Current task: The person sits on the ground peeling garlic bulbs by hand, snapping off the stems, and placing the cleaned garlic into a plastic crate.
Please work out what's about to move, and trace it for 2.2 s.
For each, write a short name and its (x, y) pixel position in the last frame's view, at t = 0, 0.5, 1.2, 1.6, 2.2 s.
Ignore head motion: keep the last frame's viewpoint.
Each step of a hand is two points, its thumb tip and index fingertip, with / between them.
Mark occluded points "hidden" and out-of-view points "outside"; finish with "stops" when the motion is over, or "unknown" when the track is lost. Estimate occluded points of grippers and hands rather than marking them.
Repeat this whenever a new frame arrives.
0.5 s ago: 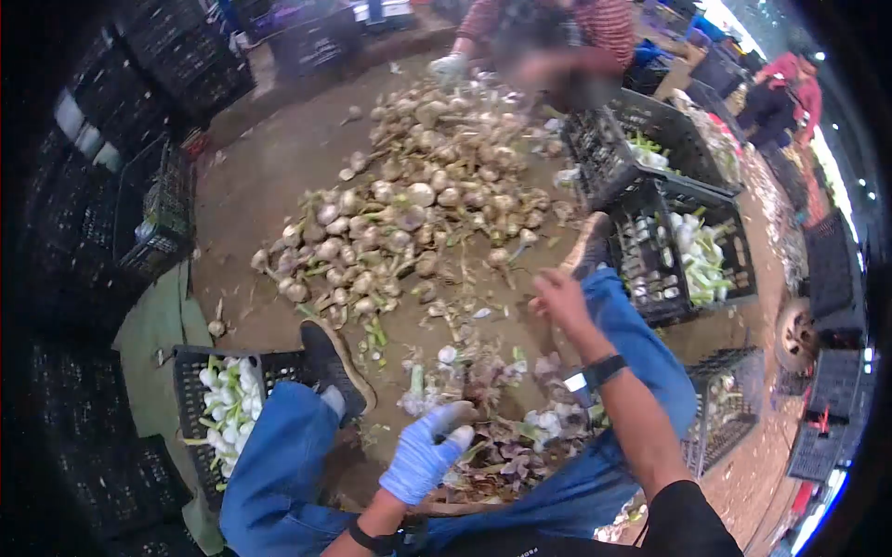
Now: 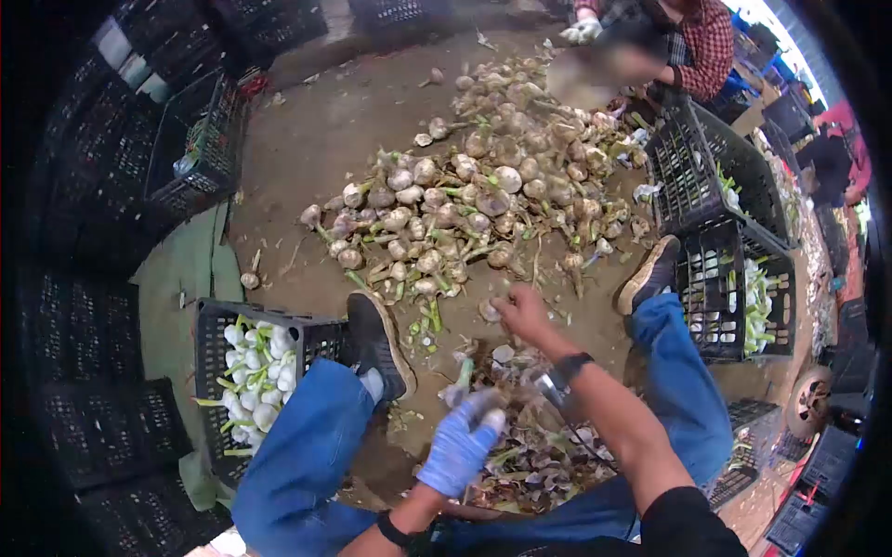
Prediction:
garlic bulb with stem: (492, 309) (544, 524) (548, 549) (529, 530) (560, 519)
left hand: (498, 415)/(498, 396) (544, 456)/(531, 412) (555, 475)/(542, 451) (553, 467)/(541, 441) (547, 441)/(536, 418)
right hand: (495, 302)/(505, 305) (572, 435)/(562, 444) (575, 445)/(572, 464) (570, 427)/(570, 444) (564, 420)/(552, 427)

